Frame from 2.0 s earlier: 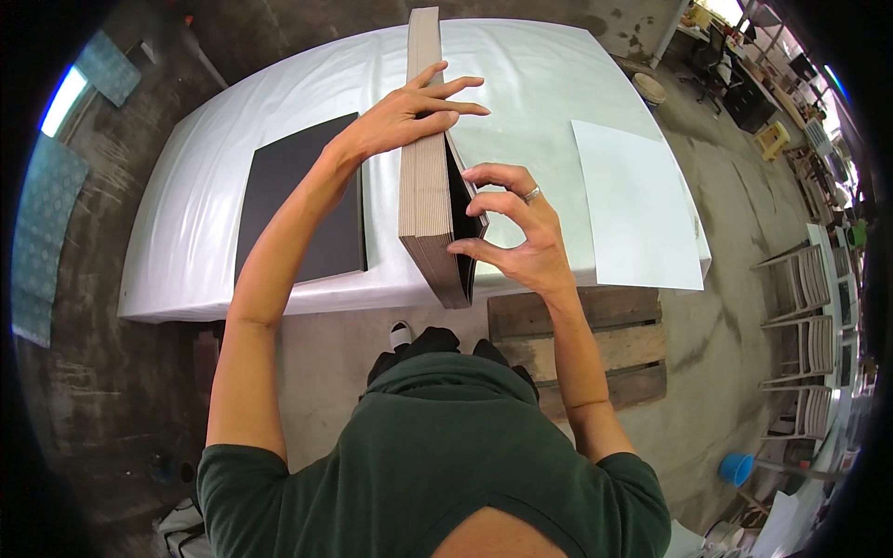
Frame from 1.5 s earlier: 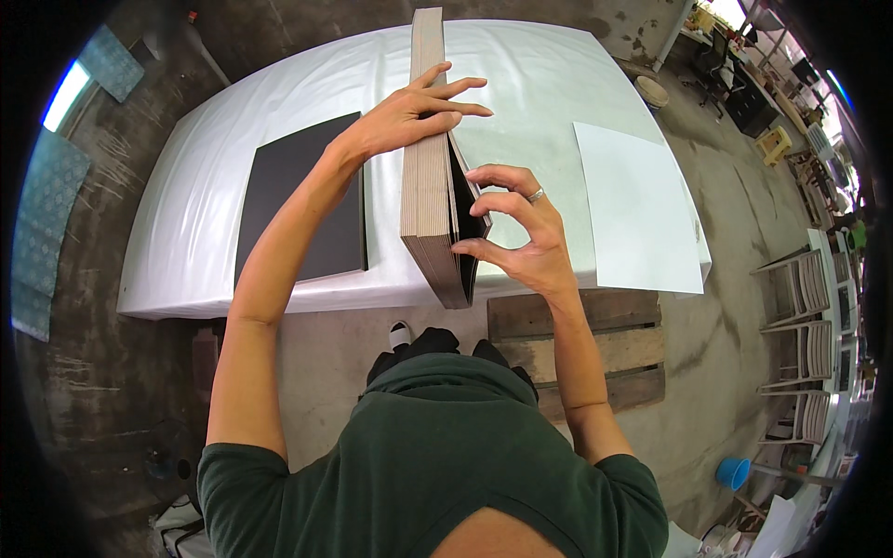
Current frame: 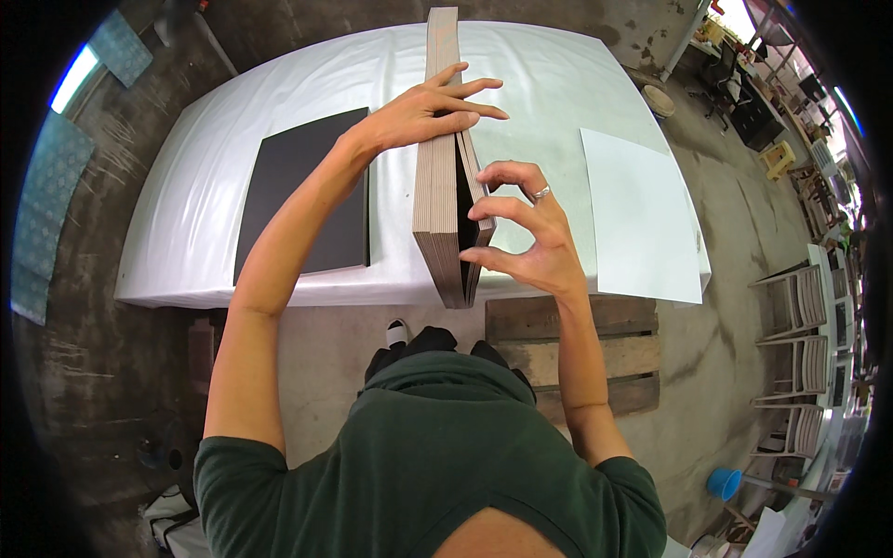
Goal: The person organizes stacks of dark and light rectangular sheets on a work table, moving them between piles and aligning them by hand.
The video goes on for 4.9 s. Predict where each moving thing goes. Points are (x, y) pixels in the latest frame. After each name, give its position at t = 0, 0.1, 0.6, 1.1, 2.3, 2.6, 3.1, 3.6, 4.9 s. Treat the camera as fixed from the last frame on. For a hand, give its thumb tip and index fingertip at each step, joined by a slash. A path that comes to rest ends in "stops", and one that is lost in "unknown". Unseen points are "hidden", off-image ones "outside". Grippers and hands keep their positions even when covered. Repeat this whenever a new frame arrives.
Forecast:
right hand: (466, 257)/(479, 221) (463, 255)/(477, 219) (466, 255)/(473, 218) (456, 251)/(474, 219) (461, 249)/(474, 219) (464, 244)/(475, 219) (466, 247)/(472, 219) (471, 247)/(467, 223) (448, 249)/(462, 218)

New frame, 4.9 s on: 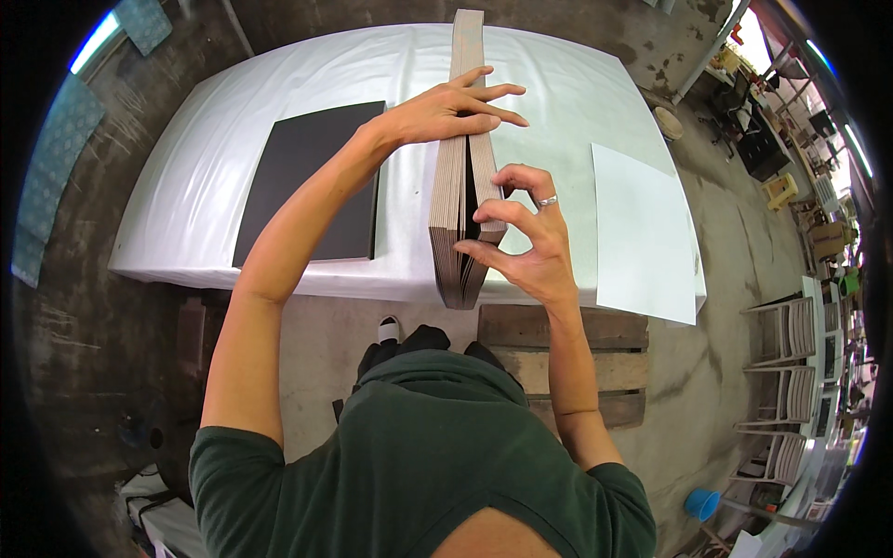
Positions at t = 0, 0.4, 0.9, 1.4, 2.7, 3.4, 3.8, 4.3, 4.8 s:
thick stack of black boards: (458, 172) (457, 170) (458, 171) (471, 170) stops

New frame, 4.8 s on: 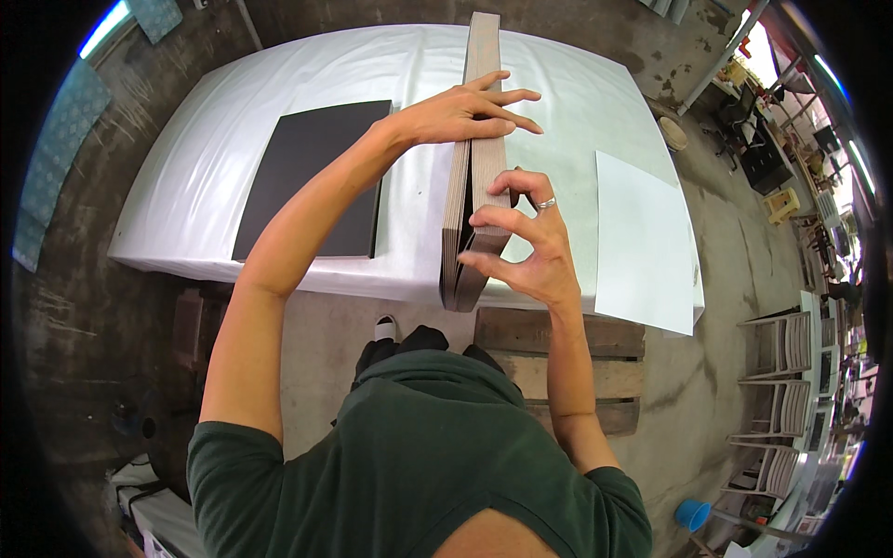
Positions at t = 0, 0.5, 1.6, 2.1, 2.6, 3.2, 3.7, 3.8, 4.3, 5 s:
thick stack of black boards: (484, 170) (486, 169) (491, 165) (503, 151) (502, 135) (576, 92) (593, 160) (588, 156) (473, 153) (532, 149)
thin stack of black boards: hidden hidden (456, 179) (455, 167) (416, 140) (472, 247) (514, 233) stops
left hand: (513, 137)/(532, 130) (517, 138)/(532, 131) (517, 125)/(536, 107) (507, 123)/(527, 99) (367, 135)/(370, 90) (405, 318)/(412, 297) (426, 173)/(436, 164) (430, 109)/(434, 93) (466, 58)/(490, 56) (501, 76)/(518, 82)
right hand: (470, 254)/(480, 223) (462, 249)/(479, 225) (467, 244)/(462, 220) (476, 237)/(479, 214) (439, 238)/(503, 207) (566, 118)/(601, 115) (572, 220)/(611, 217) (560, 225)/(602, 219) (441, 249)/(497, 219) (530, 326)/(560, 333)

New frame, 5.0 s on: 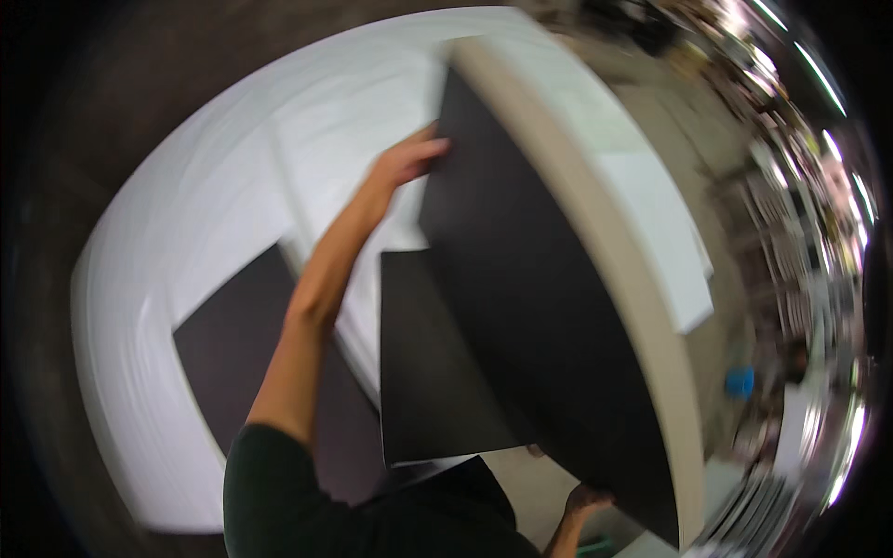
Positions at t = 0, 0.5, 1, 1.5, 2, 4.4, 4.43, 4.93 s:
thick stack of black boards: (558, 286) (395, 314) (282, 406) (292, 414) (292, 414) hidden hidden hidden
thin stack of black boards: (435, 370) (435, 370) (435, 370) (435, 370) (601, 390) hidden hidden hidden
left hand: (423, 142)/(439, 124) (225, 258)/(256, 254) (177, 437)/(195, 432) (176, 426)/(158, 417) (386, 347)/(377, 309) outside outside outside
right hand: (636, 486)/(649, 454) (685, 342)/(666, 328) (320, 325)/(357, 320) (534, 317)/(560, 313) (630, 351)/(622, 340) outside outside outside

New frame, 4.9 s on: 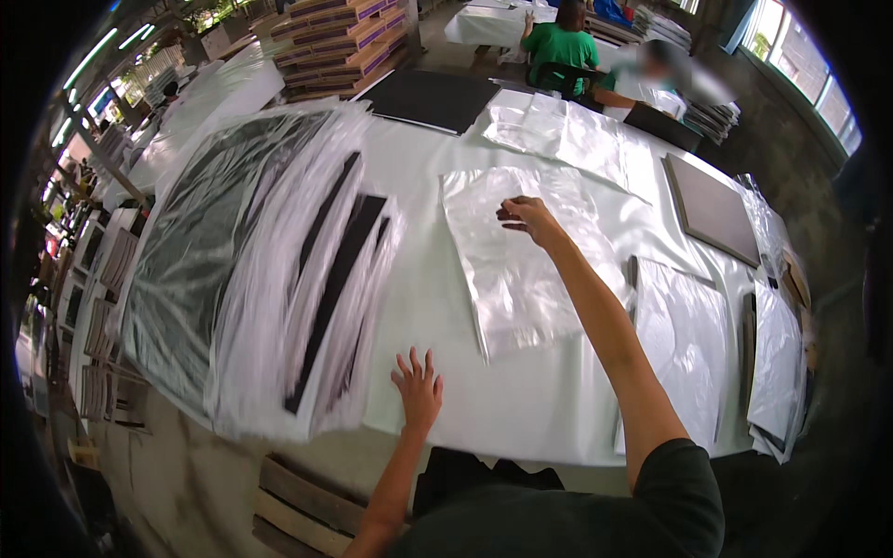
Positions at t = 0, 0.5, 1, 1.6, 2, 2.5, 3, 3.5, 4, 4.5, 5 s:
bundle of black boards with white sheets: (426, 100) (426, 100) (418, 102) (425, 101) (421, 103) (430, 100) (431, 87) (639, 96) (622, 459) outside outside
left hand: (439, 379)/(428, 353) (437, 385)/(425, 364) (433, 381)/(420, 366) (435, 382)/(423, 366) (435, 383)/(423, 366) (433, 378)/(422, 361) (440, 381)/(424, 364) (479, 305)/(482, 295) (423, 476)/(454, 441) outside unknown
right hand: (504, 200)/(501, 205) (476, 124)/(479, 129) (447, 106)/(452, 109) (466, 112)/(468, 108) (466, 109)/(466, 104) (466, 113)/(466, 109) (459, 84)/(456, 79) (684, 141)/(661, 102) (720, 410)/(716, 373) outside outside

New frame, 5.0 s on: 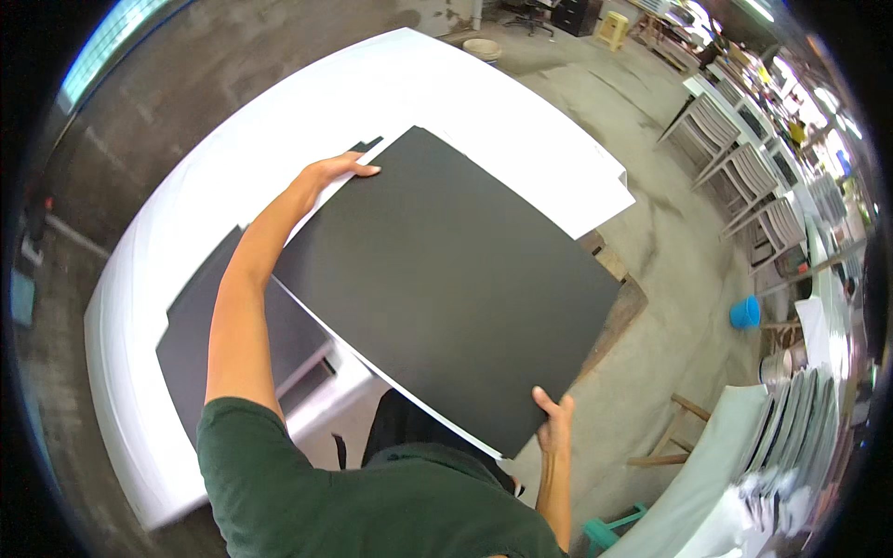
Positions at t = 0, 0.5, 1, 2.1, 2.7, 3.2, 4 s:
thin stack of black boards: (363, 146) (355, 142) (348, 138) (401, 210) (392, 207) (376, 217) (393, 210)
bundle of black boards with white sheets: (444, 286) (393, 253) (388, 249) (436, 195) (417, 204) (395, 215) (416, 194)
left hand: (382, 178)/(373, 164) (330, 169)/(326, 159) (334, 168)/(330, 162) (277, 127)/(307, 109) (304, 126)/(345, 103) (307, 127)/(338, 109) (269, 129)/(305, 112)
right hand: (536, 394)/(543, 376) (446, 320)/(457, 332) (450, 292)/(449, 307) (482, 309)/(513, 292) (502, 366)/(520, 350) (476, 340)/(531, 300) (502, 316)/(541, 300)

